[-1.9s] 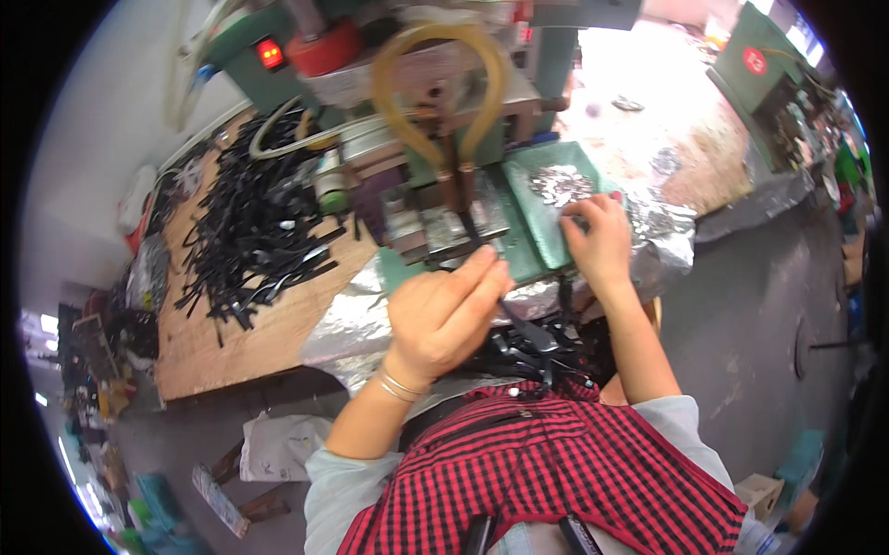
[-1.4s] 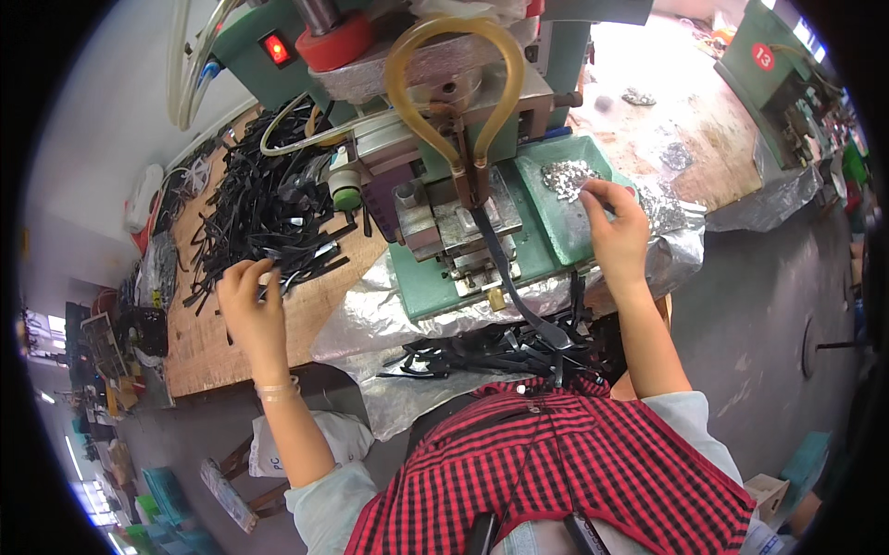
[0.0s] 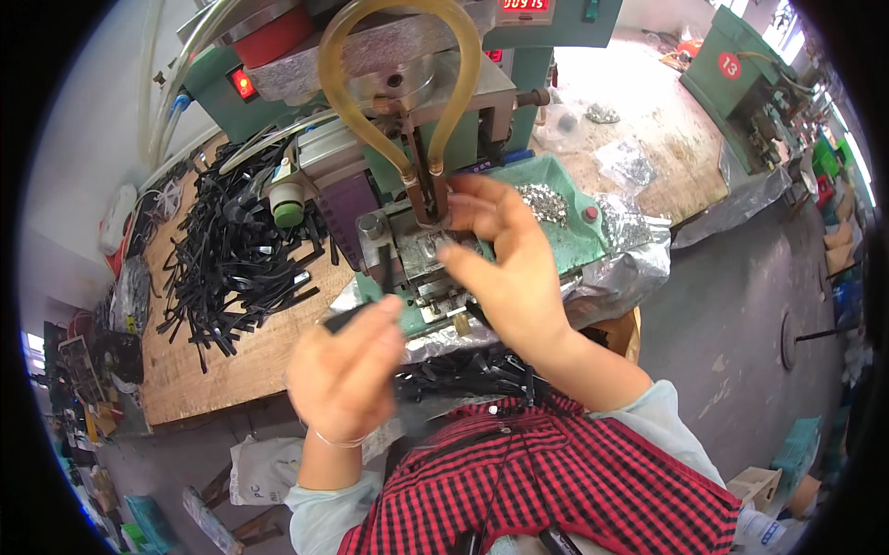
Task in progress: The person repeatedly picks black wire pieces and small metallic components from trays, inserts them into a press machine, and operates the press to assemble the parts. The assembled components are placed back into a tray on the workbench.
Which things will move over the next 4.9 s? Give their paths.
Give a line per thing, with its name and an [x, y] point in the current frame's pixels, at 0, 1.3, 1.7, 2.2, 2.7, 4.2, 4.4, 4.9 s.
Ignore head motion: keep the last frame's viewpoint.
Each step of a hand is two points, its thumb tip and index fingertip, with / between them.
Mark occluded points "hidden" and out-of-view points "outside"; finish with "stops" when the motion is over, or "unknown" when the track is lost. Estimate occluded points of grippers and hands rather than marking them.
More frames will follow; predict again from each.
black plastic eyeglass arm: [388, 312] [469, 306] [469, 306] [469, 306] hidden hidden hidden hidden
black plastic eyeglass arm: hidden hidden hidden [300, 282] [268, 258] [472, 302] stops
left hand: [387, 327]/[391, 319] [240, 321]/[235, 309] [276, 251]/[265, 245] [272, 258]/[301, 260] [308, 237]/[299, 236] [296, 268]/[297, 261] [291, 255]/[284, 246] [291, 263]/[307, 265]
right hand: [443, 253]/[454, 185] [580, 234]/[584, 229] [568, 227]/[573, 224] [509, 222]/[504, 211] [451, 243]/[456, 183] [535, 218]/[534, 208] [579, 239]/[579, 230] [491, 225]/[488, 209]

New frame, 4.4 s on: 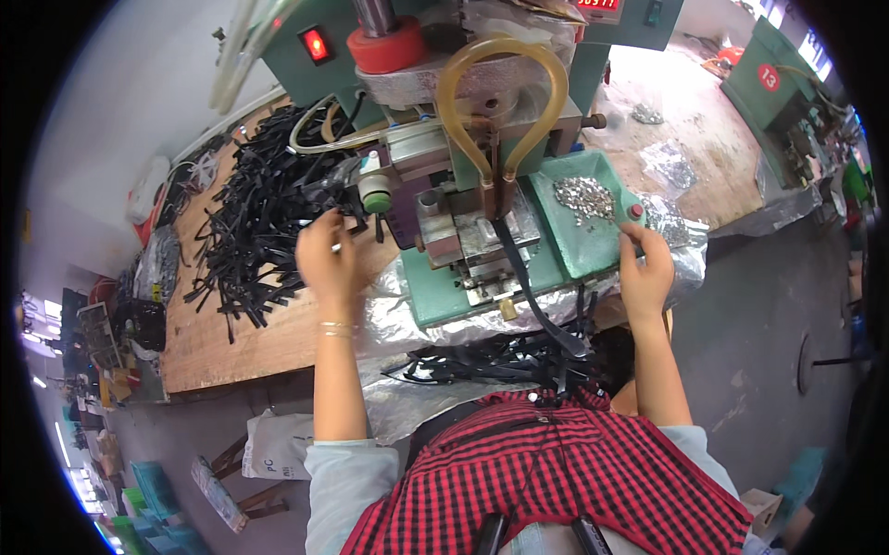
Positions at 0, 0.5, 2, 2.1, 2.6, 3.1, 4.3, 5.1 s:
black plastic eyeglass arm: hidden [350, 262] [529, 290] [529, 290] [529, 290] [529, 290] hidden hidden
black plastic eyeglass arm: hidden hidden hidden hidden hidden [338, 246] [527, 303] [530, 292]
left hand: [335, 231]/[329, 222] [336, 239]/[350, 242] [437, 322]/[438, 309] [330, 307]/[329, 296] [299, 258]/[296, 252] [325, 242]/[327, 222] [520, 294]/[529, 282] [359, 365]/[369, 354]
right hand: [625, 238]/[625, 230] [548, 215]/[548, 199] [593, 226]/[599, 225] [600, 222]/[602, 218] [621, 233]/[621, 223] [555, 210]/[553, 197] [602, 231]/[602, 223] [591, 209]/[591, 200]

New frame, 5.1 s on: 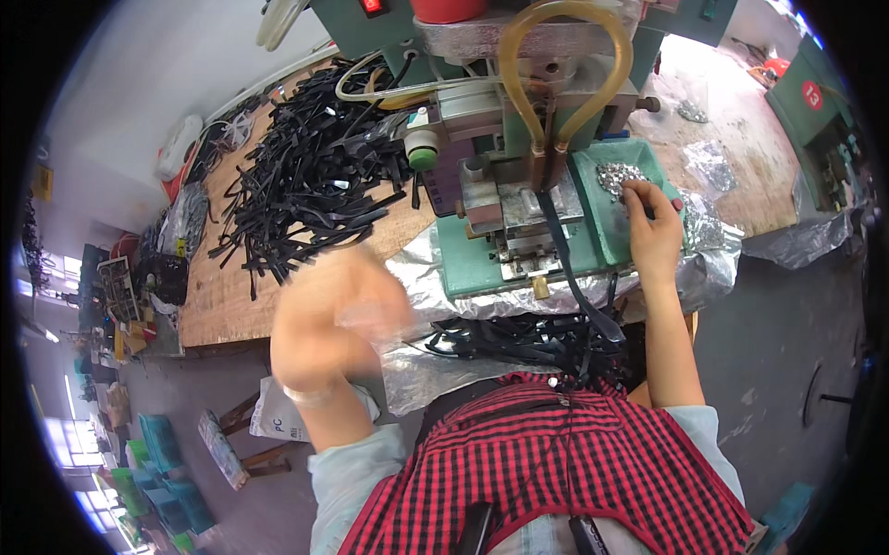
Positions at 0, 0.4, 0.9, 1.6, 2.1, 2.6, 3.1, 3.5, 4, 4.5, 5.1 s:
black plastic eyeglass arm: hidden [375, 201] [374, 209] [562, 287] [566, 274] [562, 271] [562, 271] [562, 271] [562, 271] hidden hidden
black plastic eyeglass arm: hidden hidden hidden hidden hidden hidden hidden hidden [359, 209] [377, 141] [565, 268]
left hand: [380, 331]/[392, 321] [364, 211]/[362, 200] [351, 203]/[362, 208] [526, 246]/[536, 243] [535, 236]/[537, 234] [488, 288]/[492, 271] [342, 244]/[346, 233] [306, 239]/[300, 235] [356, 207]/[361, 209] [359, 125]/[368, 132] [563, 285]/[575, 281]
right hand: [628, 195]/[628, 186] [660, 225]/[661, 215] [548, 186]/[563, 154] [622, 227]/[617, 213] [654, 197]/[654, 181] [631, 215]/[637, 215] [629, 202]/[631, 190] [669, 239]/[670, 228] [574, 175]/[572, 161] [539, 183]/[542, 135] [660, 186]/[676, 158]

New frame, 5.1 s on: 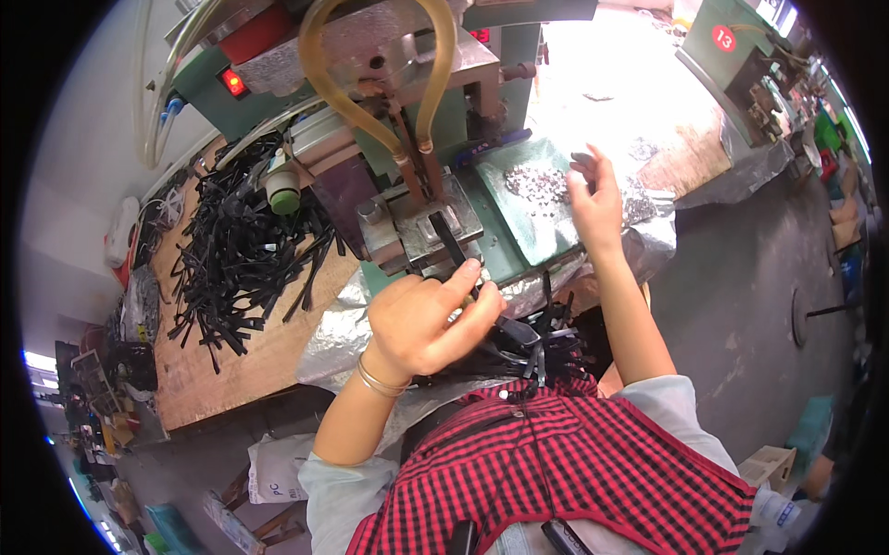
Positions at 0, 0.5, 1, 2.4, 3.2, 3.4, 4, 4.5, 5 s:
black plastic eyeglass arm: hidden hidden hidden [441, 306] [469, 287] [469, 287] [469, 287] [469, 287] hidden
black plastic eyeglass arm: hidden hidden hidden hidden hidden hidden [301, 293] [316, 283] [459, 288]
left hand: [483, 298]/[489, 293] [431, 348]/[420, 334] [307, 279]/[300, 275] [458, 305]/[446, 296] [387, 342]/[385, 333] [268, 269]/[267, 258] [300, 281]/[300, 272] [306, 269]/[310, 280] [469, 297]/[461, 290]
right hand: [571, 177]/[582, 145] [547, 204]/[549, 199] [534, 197]/[535, 188] [455, 233]/[451, 164] [562, 209]/[563, 206] [552, 199]/[555, 188] [601, 232]/[600, 223] [448, 213]/[456, 179] [463, 219]/[460, 161]

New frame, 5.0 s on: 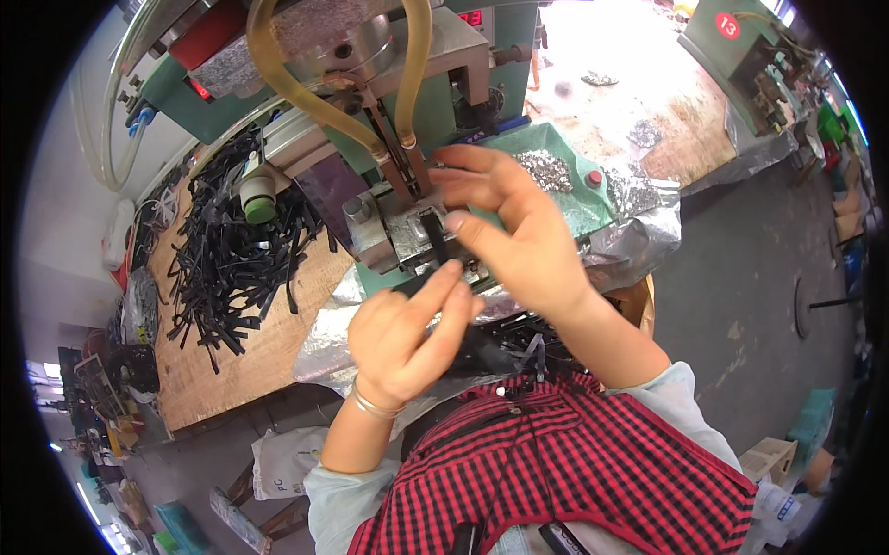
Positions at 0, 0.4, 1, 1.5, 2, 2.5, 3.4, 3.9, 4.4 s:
black plastic eyeglass arm: hidden hidden hidden [285, 286] [312, 259] [392, 324] [466, 289] stops
left hand: [468, 297]/[458, 292] [480, 281]/[474, 282] [256, 292]/[250, 283] [284, 285]/[274, 272] [320, 265]/[319, 271] [409, 297]/[400, 285] [424, 340]/[419, 324] [305, 247]/[300, 240] [291, 239]/[292, 224]
right hand: [460, 214]/[456, 152] [558, 187]/[556, 174] [547, 186]/[548, 179] [605, 213]/[602, 204] [448, 197]/[455, 164] [435, 215]/[447, 151] [550, 197]/[554, 192] [552, 191]/[554, 182] [509, 201]/[506, 186]

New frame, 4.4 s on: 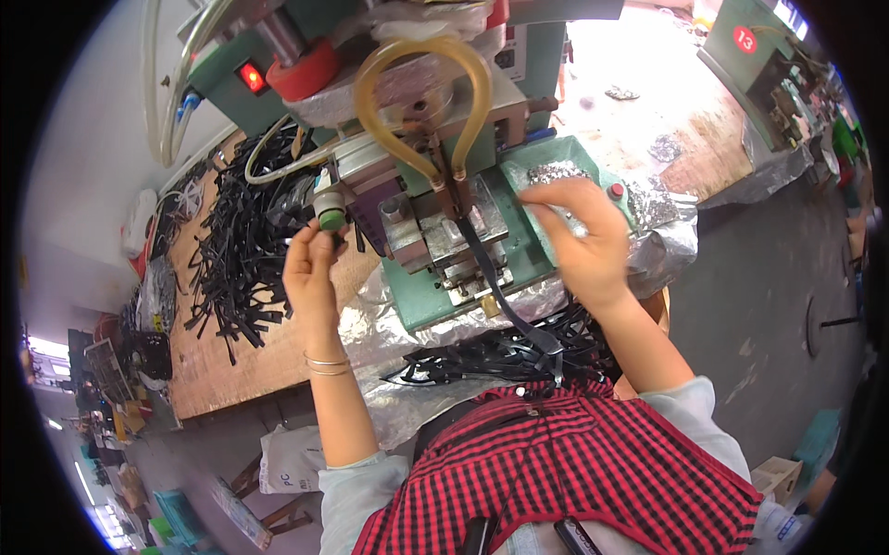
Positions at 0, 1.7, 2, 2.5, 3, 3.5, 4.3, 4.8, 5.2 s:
black plastic eyeglass arm: [322, 239] [497, 290] [497, 290] [497, 290] [497, 290] hidden hidden hidden hidden
black plastic eyeglass arm: hidden hidden hidden [332, 250] [320, 251] [491, 287] stops
left hand: [321, 237]/[322, 223] [267, 323]/[265, 318] [289, 285]/[287, 275] [329, 255]/[323, 256] [311, 253]/[308, 251] [499, 294]/[499, 296] [327, 367]/[310, 364] [307, 280]/[304, 274] [299, 262]/[300, 249]
right hand: [536, 209]/[533, 194] [583, 199]/[579, 189] [568, 199]/[567, 189] [598, 229]/[597, 220] [475, 206]/[487, 170] [545, 190]/[555, 136] [588, 210]/[592, 204] [606, 217]/[605, 208] [565, 219]/[560, 207]

